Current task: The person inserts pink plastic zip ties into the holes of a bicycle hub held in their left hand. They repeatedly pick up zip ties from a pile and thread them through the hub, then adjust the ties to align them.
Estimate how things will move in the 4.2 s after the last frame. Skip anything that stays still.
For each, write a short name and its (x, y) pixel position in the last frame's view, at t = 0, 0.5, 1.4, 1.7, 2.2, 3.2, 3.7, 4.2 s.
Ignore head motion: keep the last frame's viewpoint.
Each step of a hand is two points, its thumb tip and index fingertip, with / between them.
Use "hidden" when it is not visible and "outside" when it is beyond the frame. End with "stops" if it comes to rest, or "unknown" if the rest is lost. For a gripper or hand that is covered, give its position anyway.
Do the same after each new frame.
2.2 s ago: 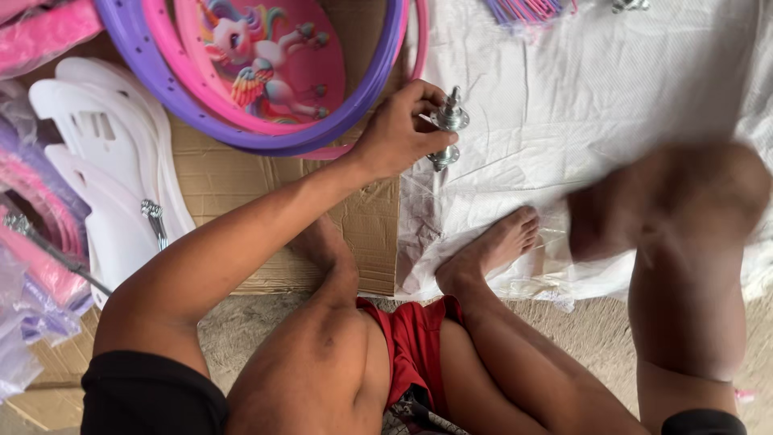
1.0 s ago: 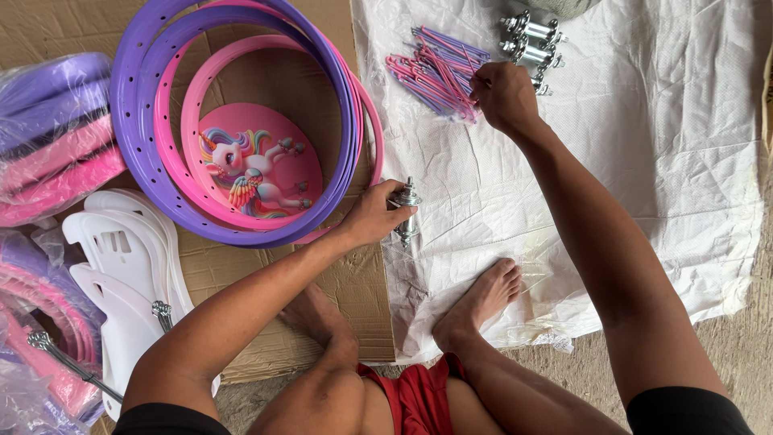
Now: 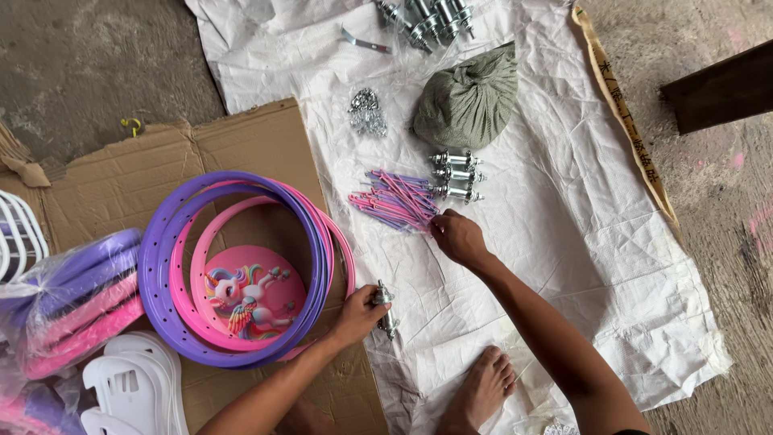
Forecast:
silver bicycle hub: (385, 309) (394, 303) (379, 263) (384, 276) (384, 267) (396, 274) (380, 272) (370, 280)
silver bicycle hub: (457, 192) (446, 193) (440, 197) stops
pink zip tie (spoke): hidden hidden hidden (425, 205) (435, 242) (410, 272) hidden hidden
left hand: (392, 303)/(389, 292) (394, 294)/(394, 294) (367, 255)/(365, 237) (381, 272)/(370, 243) (389, 276)/(384, 245) (405, 293)/(401, 255) (390, 289)/(384, 249) (388, 294)/(376, 263)
right hand: (431, 225)/(434, 226) (407, 221)/(410, 206) (408, 211)/(407, 205) (412, 208)/(412, 204) (425, 253)/(426, 246) (416, 275)/(412, 267) (437, 209)/(439, 200) (433, 243)/(436, 245)

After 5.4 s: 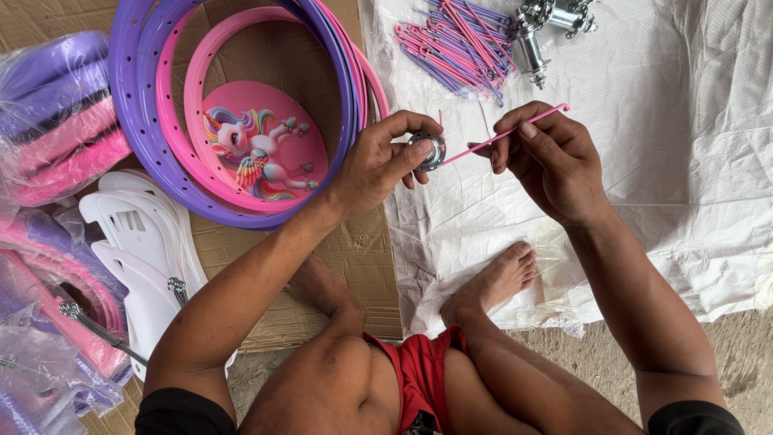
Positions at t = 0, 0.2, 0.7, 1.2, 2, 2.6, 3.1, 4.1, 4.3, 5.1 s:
silver bicycle hub: (426, 151) (424, 159) (418, 180) (415, 178) (414, 196) (414, 203) (408, 206) (424, 154) (429, 161) (432, 183)
pink zip tie (spoke): (441, 122) (440, 126) (439, 136) (439, 144) (454, 166) (457, 164) (451, 163) (451, 98) (465, 100) (474, 119)
pink zip tie (spoke): (504, 134) (495, 136) (512, 116) hidden hidden hidden hidden hidden hidden hidden
small bunch of pink zip ties (spokes): hidden hidden hidden hidden hidden hidden hidden (494, 121) (510, 127) (471, 161)
left hand: (427, 147)/(439, 135) (439, 164)/(441, 147) (419, 160)/(427, 157) (394, 177)/(418, 157) (401, 205)/(434, 179) (414, 210)/(437, 185) (411, 216)/(432, 190) (417, 151)/(440, 125) (424, 155)/(449, 131) (446, 192)/(458, 163)
right hand: (528, 125)/(500, 128) (512, 128)/(488, 133) (501, 103)/(514, 112) (491, 66)/(497, 49) (496, 70)/(492, 63) (475, 49)/(478, 48) (467, 21)/(468, 24) (497, 124)/(499, 116) (505, 132)/(512, 121) (469, 182)/(472, 160)

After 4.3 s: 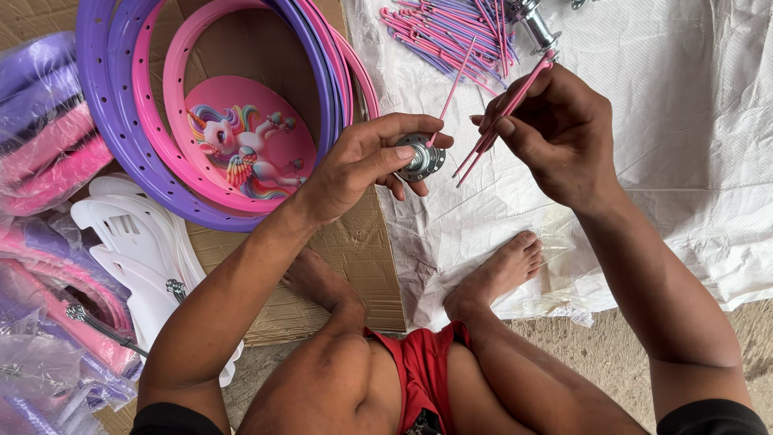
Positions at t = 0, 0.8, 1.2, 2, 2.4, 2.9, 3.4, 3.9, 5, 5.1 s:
silver bicycle hub: (417, 157) (422, 179) (420, 178) (422, 191) (416, 182) (417, 178) (417, 178) (417, 165) (387, 164) (389, 164)
pink zip tie (spoke): (453, 89) (464, 109) (461, 105) (477, 108) (468, 106) (465, 98) (467, 93) (458, 84) (414, 120) (416, 118)
small bunch of pink zip ties (spokes): (504, 117) (460, 158) (467, 166) (434, 182) (487, 163) (468, 163) (449, 162) (439, 162) hidden hidden
left hand: (409, 152)/(438, 122) (435, 190)/(450, 155) (430, 186)/(449, 148) (421, 189)/(450, 159) (421, 189)/(448, 151) (425, 186)/(447, 145) (430, 186)/(449, 146) (417, 169)/(442, 131) (397, 176)/(407, 144) (396, 177)/(405, 145)
right hand: (498, 122)/(505, 110) (458, 180)/(460, 157) (463, 178)/(462, 154) (443, 203)/(439, 180) (485, 180)/(485, 159) (462, 175)/(467, 155) (443, 189)/(445, 164) (433, 187)/(435, 166) (483, 34)/(483, 30) (482, 32)/(484, 29)

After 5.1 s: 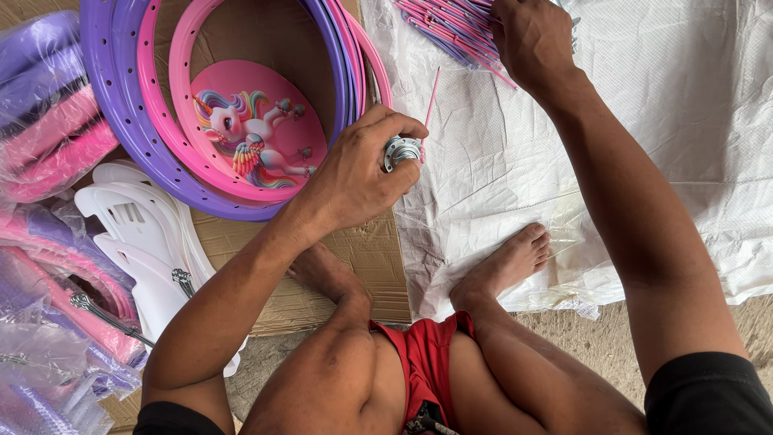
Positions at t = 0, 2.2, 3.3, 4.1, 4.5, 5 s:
silver bicycle hub: (402, 153) (396, 183) (405, 170) (400, 141) (410, 133) (411, 133)
pink zip tie (spoke): (431, 106) (423, 135) (436, 127) (413, 101) (400, 87) (407, 91)
pink zip tie (spoke): hidden hidden (500, 89) (488, 141) (452, 170) (452, 176)
left hand: (410, 166)/(420, 134) (412, 193)/(417, 168) (410, 173)/(421, 157) (394, 142)/(403, 120) (411, 142)/(415, 119) (413, 144)/(416, 119)

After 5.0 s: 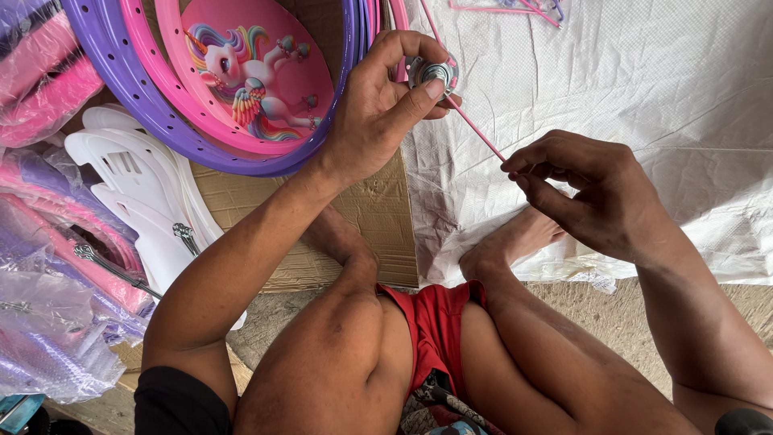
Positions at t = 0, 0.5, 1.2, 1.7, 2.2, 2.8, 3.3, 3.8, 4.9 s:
silver bicycle hub: (434, 75) (440, 86) (444, 98) (447, 102) (443, 95) (430, 96) (430, 79) (426, 84) (431, 87)
pink zip tie (spoke): (431, 22) (454, 34) (402, 26) (410, 27) (402, 24) (396, 20) stops
pink zip tie (spoke): (477, 130) (493, 121) (540, 128) (501, 120) hidden hidden hidden hidden hidden
pink zip tie (spoke): hidden hidden hidden hidden hidden (519, 47) (520, 70) hidden hidden
pink zip tie (spoke): (493, 10) (493, 10) (493, 10) (493, 10) (493, 10) (493, 10) (493, 10) (485, 9) (531, 80)
left hand: (435, 89)/(440, 58) (459, 106)/(454, 75) (456, 122)/(452, 60) (463, 128)/(461, 63) (445, 116)/(458, 67) (429, 114)/(443, 72) (444, 95)/(443, 58) (441, 98)/(437, 63) (453, 92)/(445, 67)
right hand: (528, 186)/(514, 170) (535, 171)/(528, 152) (551, 136)/(560, 123) (503, 137)/(514, 111) (522, 45)/(537, 8) (516, 59)/(524, 56) (517, 99)/(506, 88) (506, 28)/(511, 12) (513, 98)/(527, 89)

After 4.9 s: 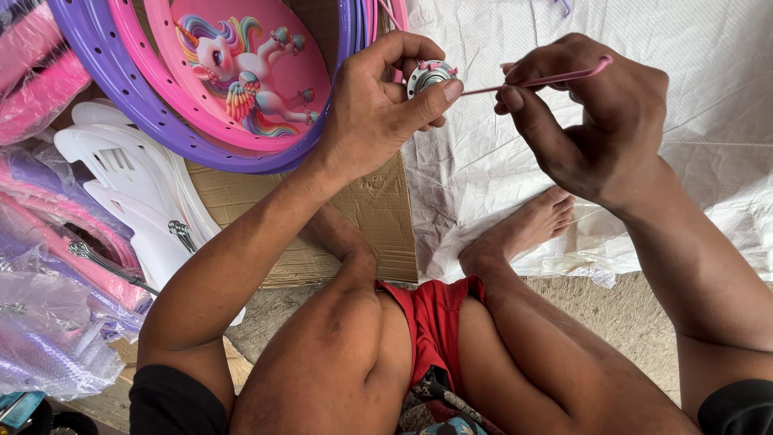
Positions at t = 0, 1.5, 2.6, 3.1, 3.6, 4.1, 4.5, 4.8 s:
pink zip tie (spoke): (537, 81) (476, 89) hidden hidden hidden hidden hidden hidden
pink zip tie (spoke): hidden hidden hidden hidden hidden (525, 51) (524, 55) (484, 90)
left hand: (454, 87)/(445, 61) (458, 108)/(446, 59) (456, 109)/(443, 61) (448, 117)/(437, 70) (443, 100)/(434, 57) (453, 96)/(439, 63) (458, 98)/(439, 64) (460, 109)/(443, 67)
right hand: (516, 94)/(530, 85) (526, 44)/(535, 17) unknown

